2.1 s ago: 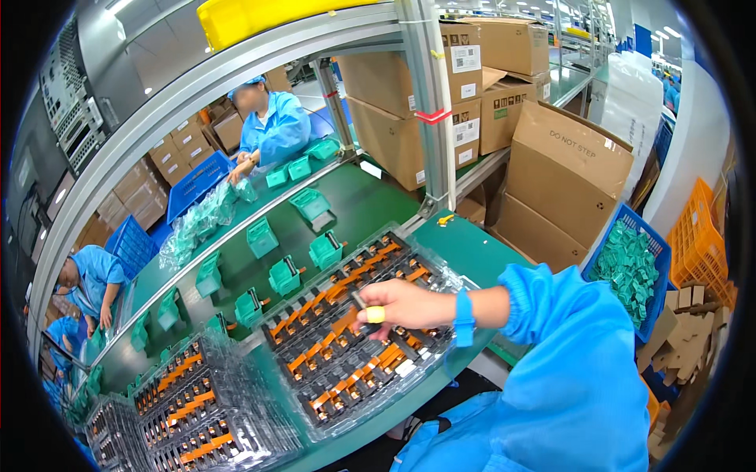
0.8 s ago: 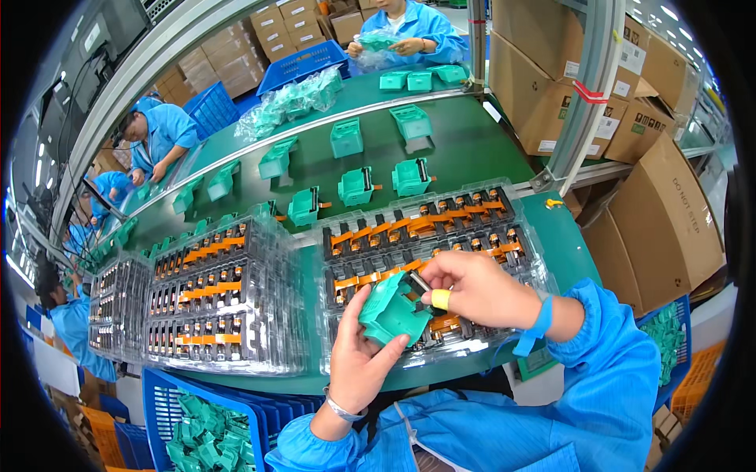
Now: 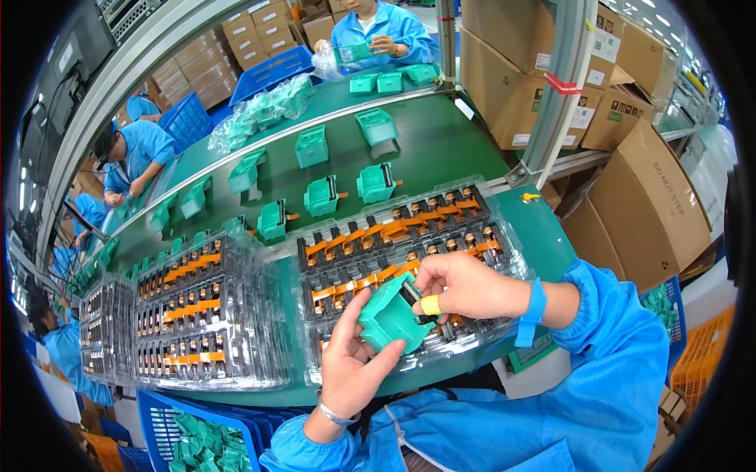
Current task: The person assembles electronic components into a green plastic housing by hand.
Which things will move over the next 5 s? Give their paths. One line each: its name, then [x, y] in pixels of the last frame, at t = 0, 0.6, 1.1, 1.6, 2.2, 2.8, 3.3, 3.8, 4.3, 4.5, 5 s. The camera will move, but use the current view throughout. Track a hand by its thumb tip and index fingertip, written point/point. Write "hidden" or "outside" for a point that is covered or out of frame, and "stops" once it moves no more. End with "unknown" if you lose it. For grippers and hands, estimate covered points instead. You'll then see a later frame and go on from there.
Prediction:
green plastic housing: [396, 315] [427, 168] [393, 180] stops
green plastic housing: hidden hidden hidden hidden hidden [190, 416] [179, 441] [302, 401] [339, 317] [349, 319] [359, 322]
black component with orange ribbon cable: [413, 295] [438, 161] [404, 173] stops
black component with orange ribbon cable: hidden hidden hidden hidden [501, 165] [483, 241] [419, 266] [391, 284] [382, 296] [380, 294] [379, 301]
left hand: [404, 345]/[365, 289] [234, 436]/[225, 427] [196, 456]/[187, 449] outside/[184, 469] [187, 459]/[177, 454] [185, 404]/[180, 415] [182, 456]/[181, 451] [305, 418]/[277, 427] [352, 347]/[328, 337] [362, 349]/[335, 338] [369, 353]/[343, 340]
right hand: [415, 311]/[422, 297] [434, 167]/[445, 164] [451, 174]/[444, 170] [495, 193]/[476, 201] [499, 173]/[488, 164] [474, 246]/[481, 225] [413, 271]/[416, 255] [396, 301]/[385, 286] [388, 309]/[385, 291] [387, 304]/[387, 289] [383, 312]/[378, 295]

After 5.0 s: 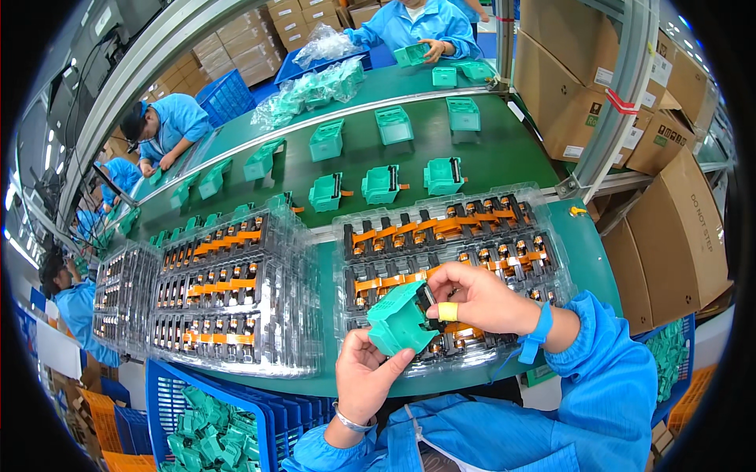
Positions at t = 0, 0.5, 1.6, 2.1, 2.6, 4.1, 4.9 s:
green plastic housing: [402, 319] [412, 321] [481, 171] [445, 180] stops
black component with orange ribbon cable: [428, 300] [436, 304] [493, 166] hidden hidden [460, 171] [460, 171]
left hand: [410, 353]/[384, 336] [417, 357]/[393, 340] [288, 404]/[271, 393] [270, 433]/[251, 422] [184, 459]/[172, 450] [391, 339]/[369, 325] [408, 336]/[384, 321]
right hand: [430, 312]/[426, 293] [433, 319]/[439, 308] [497, 161]/[504, 160] [525, 198]/[522, 194] unknown

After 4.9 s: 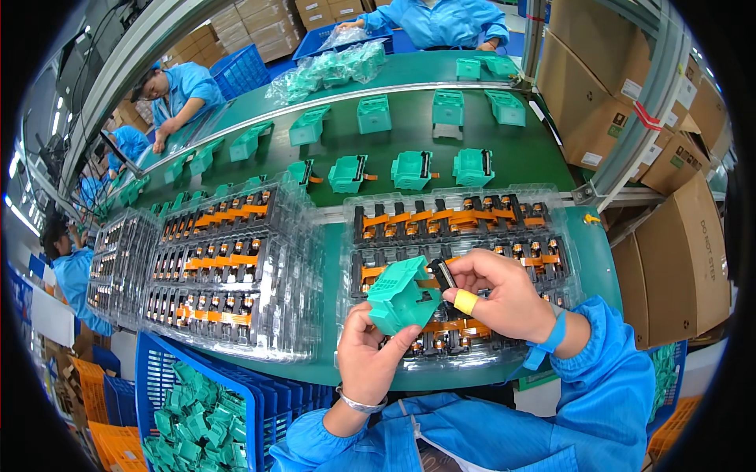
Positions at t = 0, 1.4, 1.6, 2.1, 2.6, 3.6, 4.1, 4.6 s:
green plastic housing: [403, 296] [518, 147] [513, 161] [473, 173] stops
black component with orange ribbon cable: [443, 277] [530, 145] [524, 157] hidden hidden hidden hidden hidden
black component with orange ribbon cable: hidden hidden hidden hidden hidden [518, 162] [509, 174] [499, 187]
blue crate of green housings: [198, 411] [198, 411] [198, 411] [198, 411] [200, 449] [203, 454] outside [210, 420]
left hand: [414, 330]/[391, 312] [335, 375]/[307, 352] [277, 399]/[259, 385] [286, 390]/[269, 378] outside/[233, 466] outside outside outside
right hand: [451, 297]/[450, 275] [528, 149]/[533, 149] [519, 160]/[527, 163] [535, 212]/[523, 210] unknown

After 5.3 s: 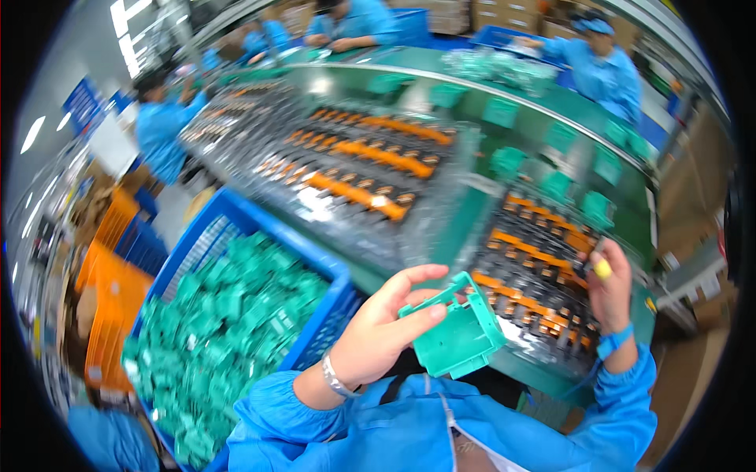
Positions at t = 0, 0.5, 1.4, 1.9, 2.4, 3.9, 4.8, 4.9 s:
green plastic housing: [454, 328] [538, 261] [536, 268] [540, 273] [553, 267] [605, 207] stops
green plastic housing: hidden hidden hidden hidden hidden hidden [203, 277] [266, 309]
black component with orange ribbon cable: hidden hidden hidden hidden hidden [627, 228] [598, 249] [588, 240]
left hand: [441, 307]/[445, 277] [548, 266]/[537, 239] [537, 279]/[528, 260] [539, 283]/[530, 265] [546, 286]/[539, 256] [187, 299]/[176, 288] [195, 278]/[196, 277] [253, 306]/[273, 306]
right hand: [596, 256]/[593, 245] [578, 272]/[578, 268] [574, 272]/[578, 267] [567, 273]/[569, 267] [577, 273]/[579, 270] [632, 236]/[630, 223] [604, 244]/[602, 232] [588, 238]/[588, 229]

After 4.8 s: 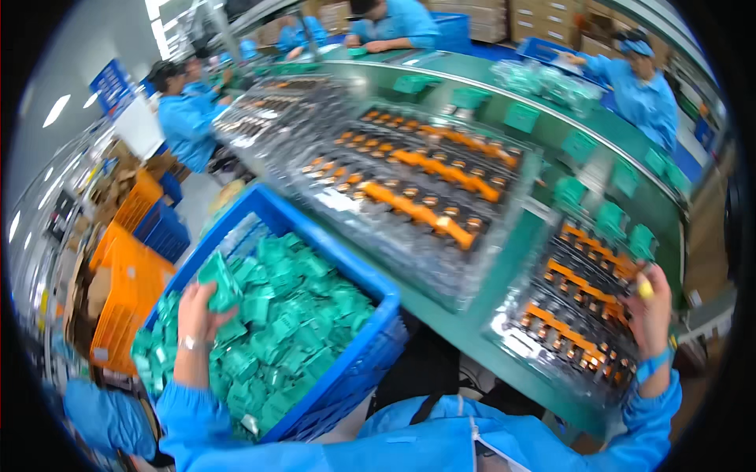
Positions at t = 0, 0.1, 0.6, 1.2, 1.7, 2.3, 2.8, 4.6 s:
green plastic housing: [220, 283] [293, 330] [575, 295] [580, 294] [589, 304] [600, 310] [660, 249] [639, 231]
black component with orange ribbon cable: [635, 281] [630, 271] [657, 286] [639, 296] [619, 296] [620, 306] [669, 252] hidden
left hand: [211, 285]/[212, 283] [278, 328]/[298, 326] [562, 305]/[559, 286] [573, 315]/[559, 291] [578, 323]/[566, 301] [587, 329]/[577, 305] [517, 355]/[520, 332] [181, 316]/[191, 295]
right hand: [642, 276]/[641, 263] [629, 270]/[629, 260] [644, 292]/[651, 276] [619, 309]/[625, 294] [604, 308]/[605, 295] [601, 317]/[600, 310] [667, 252]/[667, 256] [663, 253]/[662, 240]

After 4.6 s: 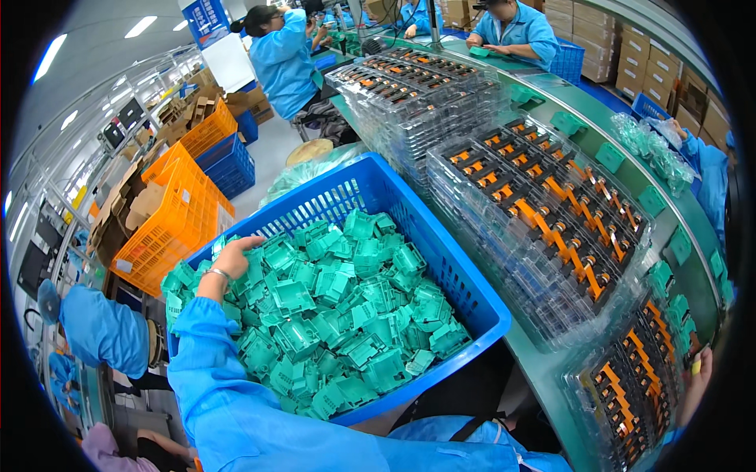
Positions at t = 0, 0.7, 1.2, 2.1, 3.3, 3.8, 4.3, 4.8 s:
green plastic housing: hidden [367, 310] [631, 369] [633, 370] [711, 339] [685, 340] [704, 330] [697, 361]
black component with orange ribbon cable: [693, 358] [684, 362] [674, 379] [650, 376] hidden [689, 346] [713, 324] [700, 353]
left hand: [240, 263]/[260, 244] [360, 285]/[375, 284] [621, 380]/[620, 364] [624, 389]/[621, 368] [615, 393]/[625, 360] [506, 374]/[510, 359] [506, 372]/[507, 359] [601, 385]/[614, 370]
right hand: [699, 356]/[702, 344] [687, 364]/[686, 354] [671, 388]/[676, 372] [647, 385]/[651, 376] unknown

